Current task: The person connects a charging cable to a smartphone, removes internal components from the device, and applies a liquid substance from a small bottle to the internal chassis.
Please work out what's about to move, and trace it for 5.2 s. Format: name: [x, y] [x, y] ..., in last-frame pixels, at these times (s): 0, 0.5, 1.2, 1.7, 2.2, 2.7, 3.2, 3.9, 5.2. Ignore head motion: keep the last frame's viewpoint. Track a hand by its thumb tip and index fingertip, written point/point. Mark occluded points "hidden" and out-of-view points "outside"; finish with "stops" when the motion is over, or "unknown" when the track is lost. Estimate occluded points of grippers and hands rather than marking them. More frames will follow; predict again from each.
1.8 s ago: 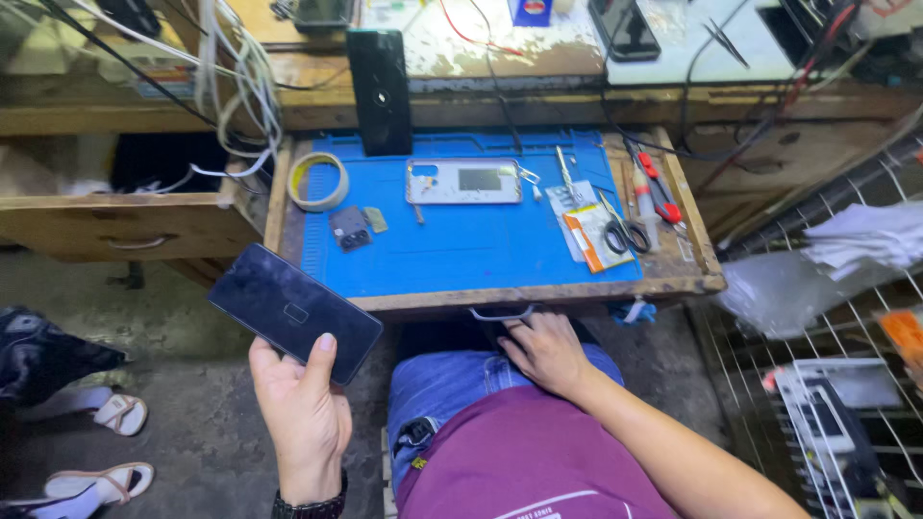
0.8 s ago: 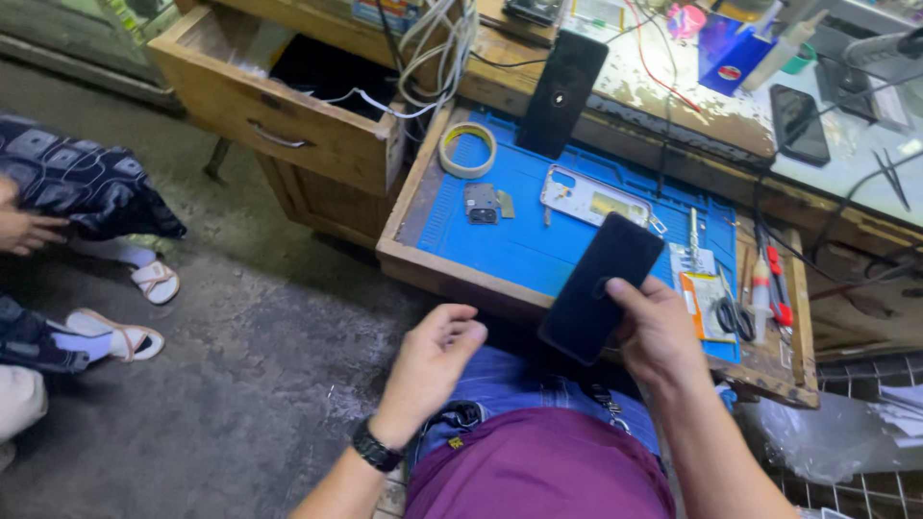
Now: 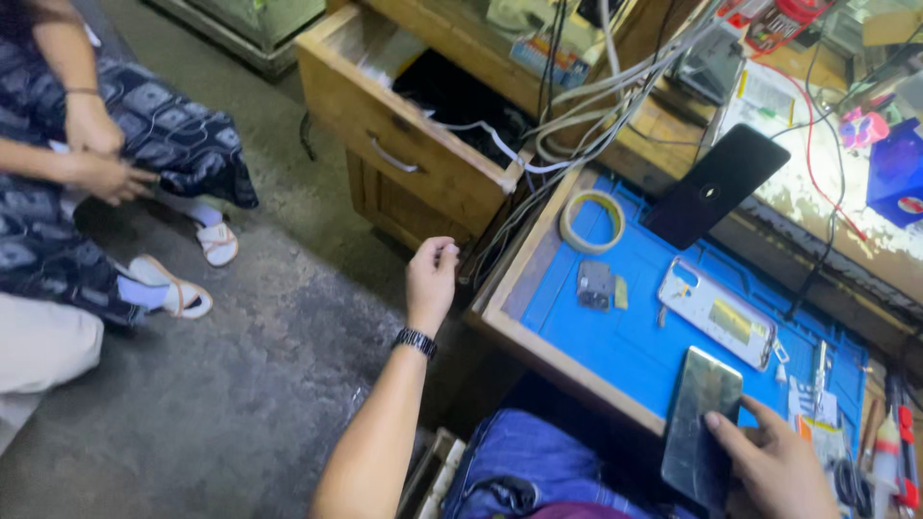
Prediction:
black smartphone: [702, 425] [697, 352] outside outside outside outside outside outside outside
white charging cable: [490, 245] [506, 206] [473, 259] [655, 423] outside outside outside outside outside
white charging cable: hidden hidden [479, 256] [836, 507] outside outside outside outside outside
left hand: [453, 247]/[453, 242] [485, 224]/[485, 217] [435, 311]/[430, 309] [651, 393]/[662, 395] [631, 446]/[638, 444] [609, 464]/[610, 455] outside/[601, 467] [796, 498]/[767, 444] [808, 481]/[810, 462]
right hand: [712, 422]/[739, 402] [698, 384]/[726, 362] [719, 399]/[744, 378] outside/[694, 479] outside outside outside outside outside

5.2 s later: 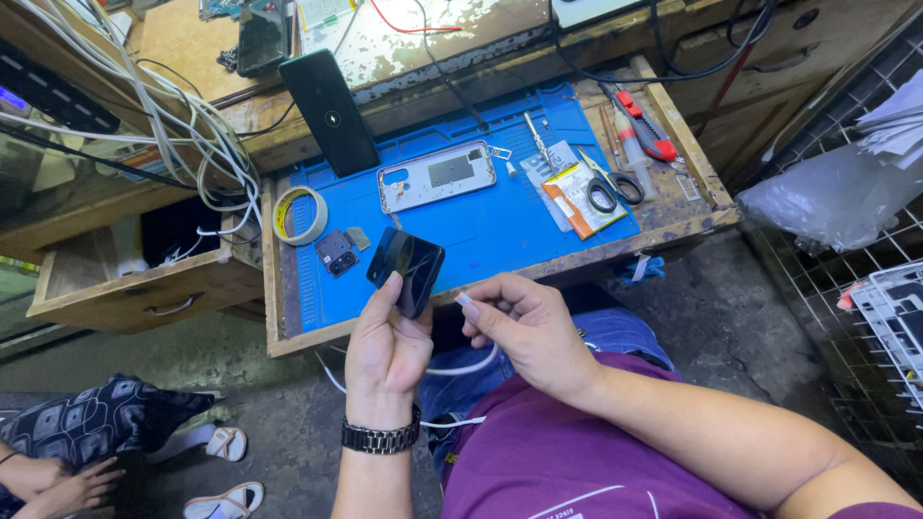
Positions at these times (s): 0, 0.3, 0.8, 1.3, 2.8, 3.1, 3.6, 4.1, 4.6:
black smartphone: [407, 270] [412, 271] [420, 275] [385, 272] [412, 223] [409, 225] [407, 229] stops
white charging cable: [447, 372] [449, 318] [459, 382] [460, 393] [449, 379] stops
left hand: [393, 278]/[394, 262] [398, 283]/[402, 264] [404, 287]/[409, 268] [400, 292]/[368, 256] [413, 243]/[402, 221] [412, 247]/[399, 223] stops
right hand: [472, 306]/[461, 297] [465, 319]/[472, 308] [468, 320]/[460, 316] [472, 321]/[474, 333] [461, 256]/[453, 246] [460, 261]/[454, 252] stops

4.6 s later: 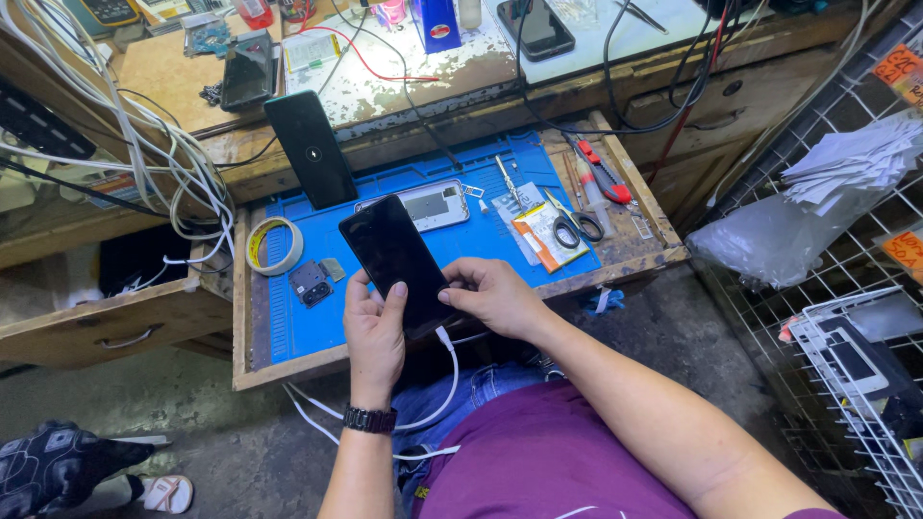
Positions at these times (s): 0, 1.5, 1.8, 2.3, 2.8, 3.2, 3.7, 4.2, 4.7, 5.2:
black smartphone: [398, 265] [438, 286] [444, 285] [445, 283] [444, 282] [440, 281] [433, 279] stops
white charging cable: [438, 411] [429, 416] [425, 406] [423, 394] stops
left hand: [401, 285]/[387, 260] [430, 302]/[427, 274] [433, 297]/[428, 271] [434, 293]/[424, 277] [430, 293]/[421, 278] [426, 291]/[416, 277] stops
right hand: [443, 297]/[437, 286] [450, 243]/[437, 234] [458, 239]/[447, 236] [464, 251]/[449, 236] [463, 251]/[448, 236] [462, 252]/[448, 242] [456, 261]/[450, 252] [451, 270]/[447, 254] stops

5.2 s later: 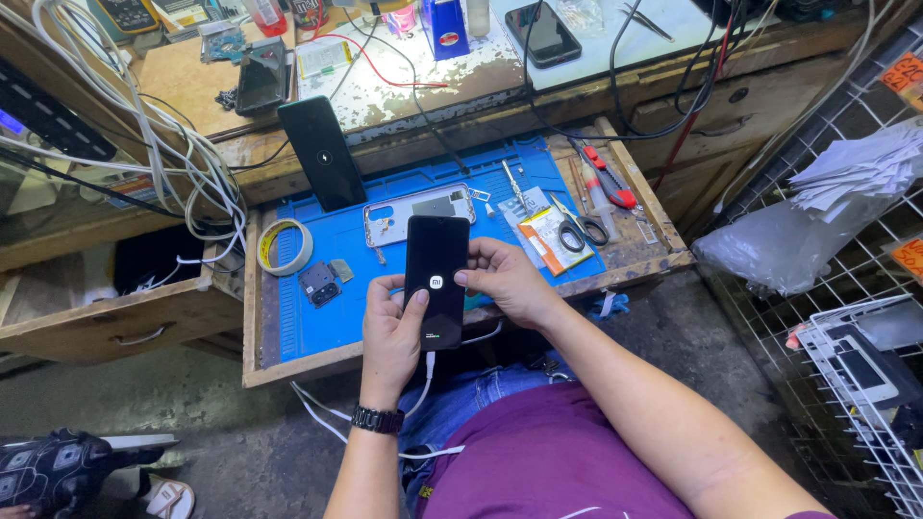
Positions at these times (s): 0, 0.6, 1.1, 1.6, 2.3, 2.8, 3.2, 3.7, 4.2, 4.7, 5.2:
right hand: [458, 276]/[451, 257] [459, 277]/[454, 258] [458, 277]/[452, 257] [458, 276]/[452, 256] [458, 276]/[452, 258] [459, 277]/[453, 258] [458, 277]/[453, 258] [457, 278]/[452, 259] [456, 277]/[451, 260] [458, 278]/[452, 258] [468, 253]/[464, 244]

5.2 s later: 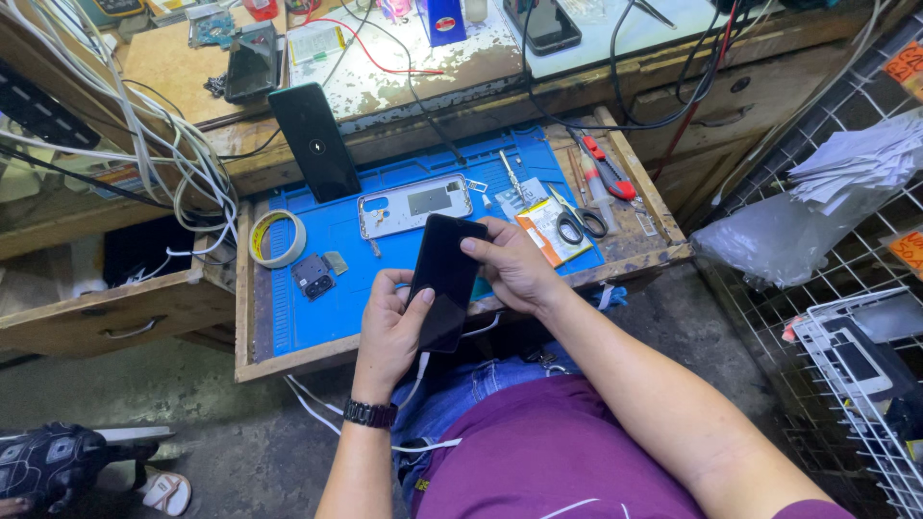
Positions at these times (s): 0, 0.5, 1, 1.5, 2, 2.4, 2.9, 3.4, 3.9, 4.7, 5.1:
left hand: [429, 291]/[422, 278] [430, 293]/[423, 279] [430, 292]/[423, 279] [429, 292]/[422, 280] [430, 293]/[423, 279] [429, 292]/[422, 280] [414, 280]/[422, 277] stops

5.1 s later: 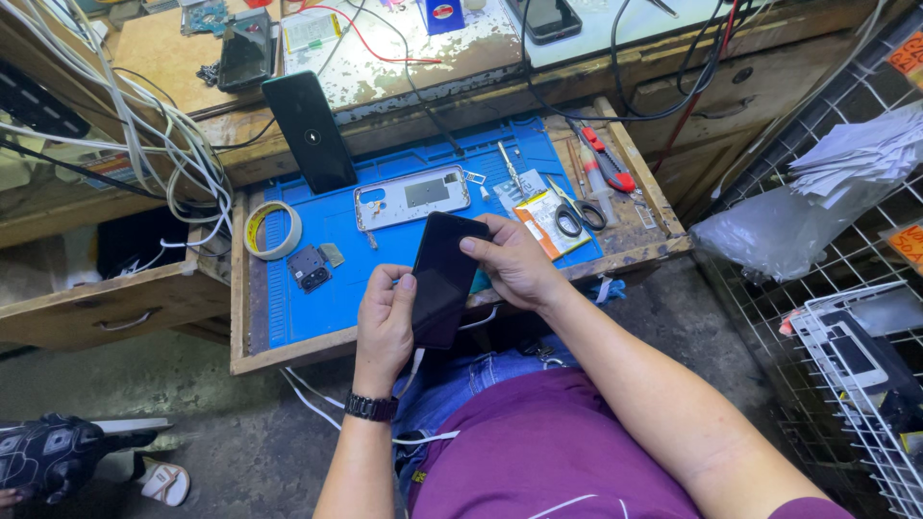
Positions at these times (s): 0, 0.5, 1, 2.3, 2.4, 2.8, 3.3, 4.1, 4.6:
black smartphone: [444, 280] [445, 280] [444, 280] [443, 280] [443, 279] [417, 266] [426, 265] [414, 258] [420, 254]
white charging cable: [407, 386] [407, 385] [407, 387] [404, 386] [404, 386] [409, 388] [416, 393] [408, 391] [324, 388]
left hand: [409, 277]/[419, 274] [409, 276]/[417, 274] [410, 277]/[418, 275] [408, 276]/[417, 275] [407, 276]/[417, 276] [379, 267]/[391, 264] [394, 265]/[414, 261] [385, 269]/[415, 260] [440, 293]/[401, 264]
right hand: [467, 242]/[462, 233] [467, 242]/[461, 232] [466, 243]/[461, 233] [464, 241]/[460, 232] [465, 242]/[458, 232] [451, 260]/[443, 249] [455, 273]/[449, 261] [463, 265]/[454, 259] [466, 265]/[453, 259]

